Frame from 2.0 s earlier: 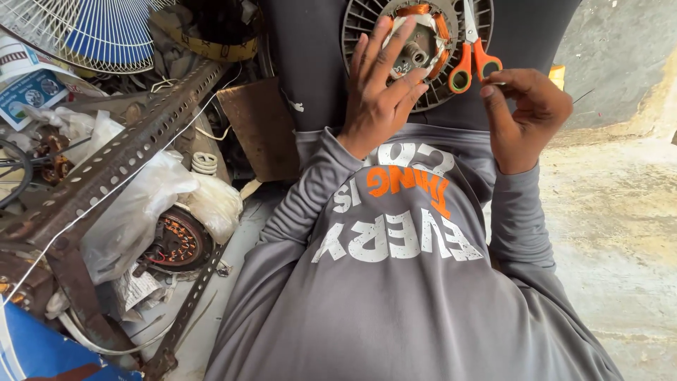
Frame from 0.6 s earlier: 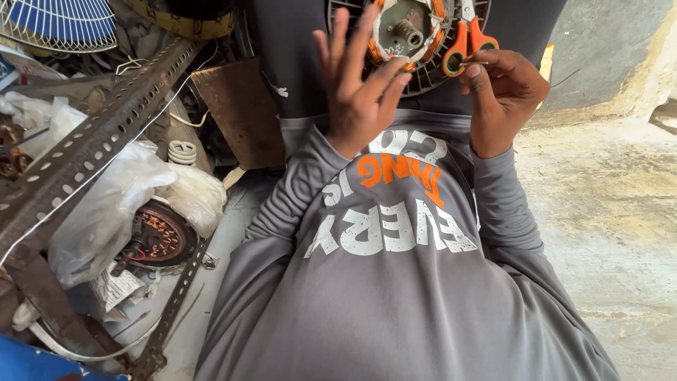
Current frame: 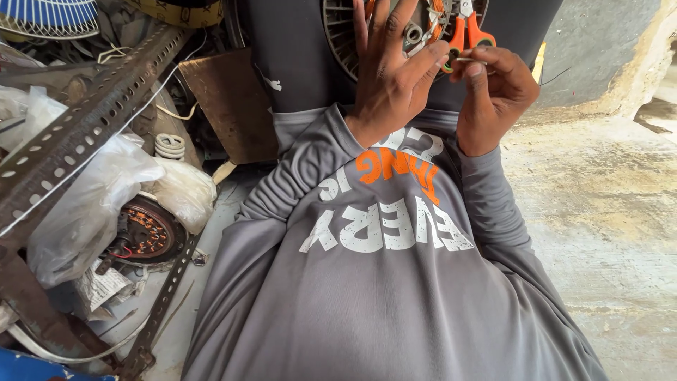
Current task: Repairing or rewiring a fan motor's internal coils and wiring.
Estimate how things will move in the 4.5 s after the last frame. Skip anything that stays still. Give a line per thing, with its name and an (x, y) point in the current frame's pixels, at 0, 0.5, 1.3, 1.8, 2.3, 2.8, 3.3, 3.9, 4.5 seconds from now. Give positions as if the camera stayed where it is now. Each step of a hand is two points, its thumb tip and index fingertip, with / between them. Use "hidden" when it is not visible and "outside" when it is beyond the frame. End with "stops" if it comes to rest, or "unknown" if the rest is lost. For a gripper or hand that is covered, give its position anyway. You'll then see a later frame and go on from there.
small white insulation sleeve: (470, 59) (459, 54) (461, 51) (456, 52) (455, 50) (447, 54) (445, 54) (441, 57) (461, 55)
left hand: (446, 57)/(445, 43) (443, 56)/(443, 42) (440, 57)/(441, 42) (439, 57)/(440, 43) (438, 56)/(439, 44) (428, 62)/(425, 42) stops
right hand: (471, 60)/(471, 53) (466, 58)/(466, 48) (468, 53)/(470, 44) (464, 54)/(465, 45) (462, 52)/(460, 44) (455, 55)/(454, 48) (453, 55)/(451, 48) (447, 56)/(445, 52) (458, 49)/(456, 51)

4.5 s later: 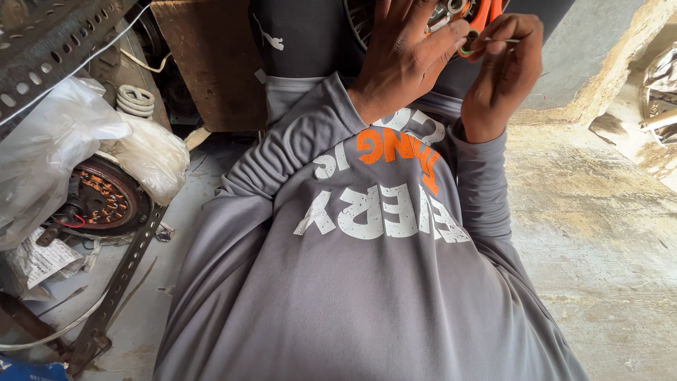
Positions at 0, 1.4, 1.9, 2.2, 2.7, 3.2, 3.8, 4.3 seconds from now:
small white insulation sleeve: (497, 40) (481, 41) (487, 40) (480, 40) (468, 40) hidden hidden hidden
right hand: (497, 33)/(493, 35) (478, 36)/(479, 36) (482, 34)/(481, 37) (474, 34)/(475, 39) (470, 39)/(480, 35) (470, 42)/(478, 44) (477, 42)/(483, 45) (480, 40)/(484, 47)

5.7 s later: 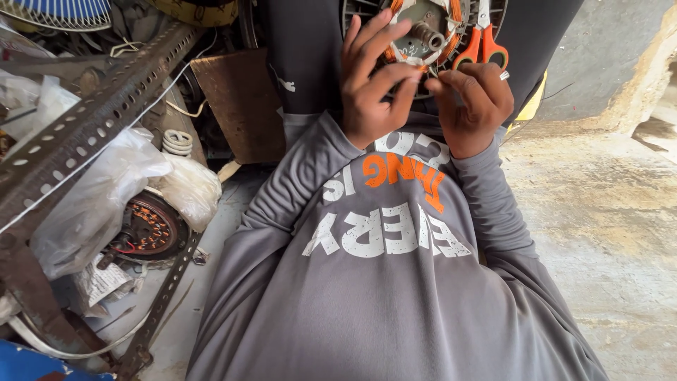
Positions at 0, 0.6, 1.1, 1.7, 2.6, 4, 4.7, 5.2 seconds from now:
fan motor stator with copper coils: (421, 30) (422, 33) (412, 42) (409, 47) (444, 71) (416, 30) (415, 41) outside
left hand: (418, 73)/(416, 68) (444, 55)/(443, 30) outside (378, 0)/outside (440, 81)/(439, 59) (425, 87)/(423, 76) (400, 78)/(390, 55) (432, 164)/(408, 139)
right hand: (430, 78)/(447, 72) (525, 40)/(524, 41) (540, 48)/(538, 47) (452, 112)/(548, 22) (474, 127)/(493, 11) (455, 79)/(464, 76) (463, 55)/(466, 47) outside

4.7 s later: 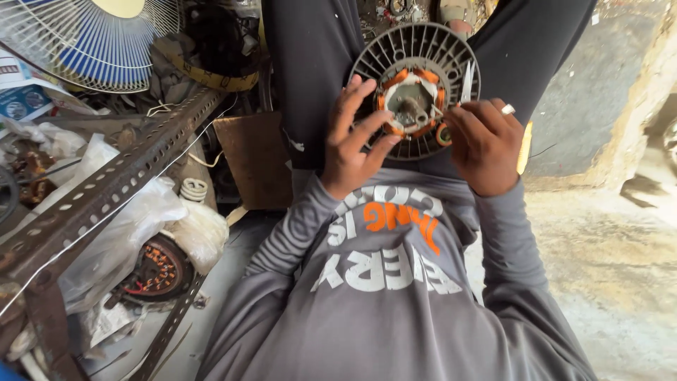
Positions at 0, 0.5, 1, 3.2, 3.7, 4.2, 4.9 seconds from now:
fan motor stator with copper coils: (410, 104) (403, 40) stops
black ribbed plastic spool: (415, 90) (415, 90) (415, 90) (380, 24) (393, 30) (407, 38) (424, 43)
left hand: (398, 135)/(389, 117) (425, 207)/(405, 187) (443, 131)/(438, 103) unknown
right hand: (450, 117)/(452, 111) outside (627, 230)/(636, 217) outside outside outside outside

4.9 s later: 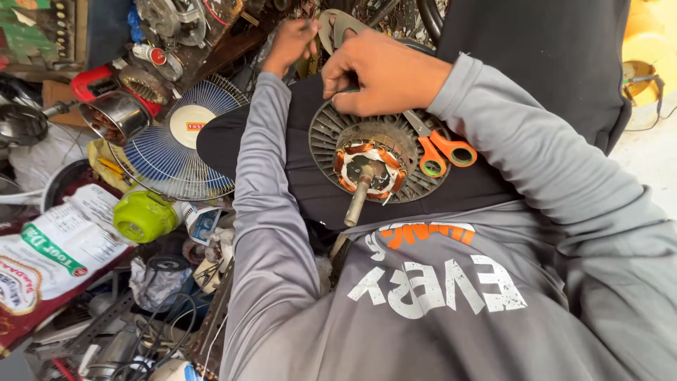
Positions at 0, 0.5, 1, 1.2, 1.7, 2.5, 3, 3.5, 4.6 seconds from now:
black ribbed plastic spool: (379, 146) (345, 127) (383, 98) (409, 55) stops
thin red wire: hidden hidden (340, 8) outside outside hidden hidden outside outside
left hand: (315, 24)/(319, 29) (335, 39)/(330, 41) (320, 14)/(329, 19) outside (244, 23)/(257, 7) outside outside outside/(263, 0) outside
right hand: (337, 100)/(332, 92) (331, 79)/(326, 74) (342, 42)/(335, 39) outside outside outside outside outside outside

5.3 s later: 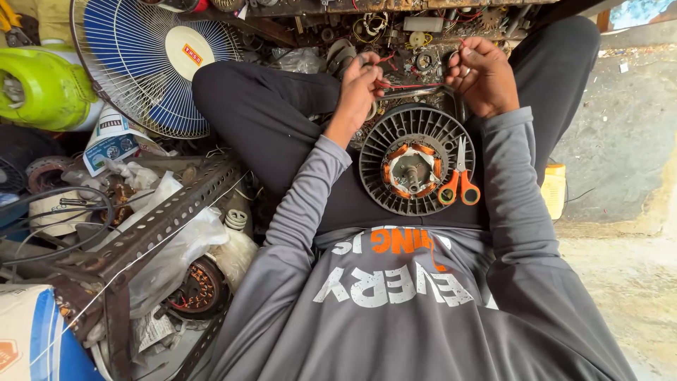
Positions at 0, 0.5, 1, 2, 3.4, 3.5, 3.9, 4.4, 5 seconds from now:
thin red wire: (413, 87) (345, 3) (388, 34) outside (448, 49) (449, 49) (444, 44) (444, 47) (428, 40)
left hand: (377, 66)/(379, 58) (350, 13)/(354, 31) (386, 54)/(384, 58) outside (434, 58)/(436, 55) (433, 58)/(436, 57) (427, 54)/(431, 55) (428, 57)/(430, 58) (422, 43)/(419, 56)
right hand: (463, 47)/(463, 49) (462, 52)/(461, 50) (465, 46)/(466, 43) (464, 52)/(466, 49) (458, 50)/(458, 42) (459, 48)/(461, 39) (461, 47)/(461, 42) (459, 46)/(462, 43) (503, 10)/(501, 16)

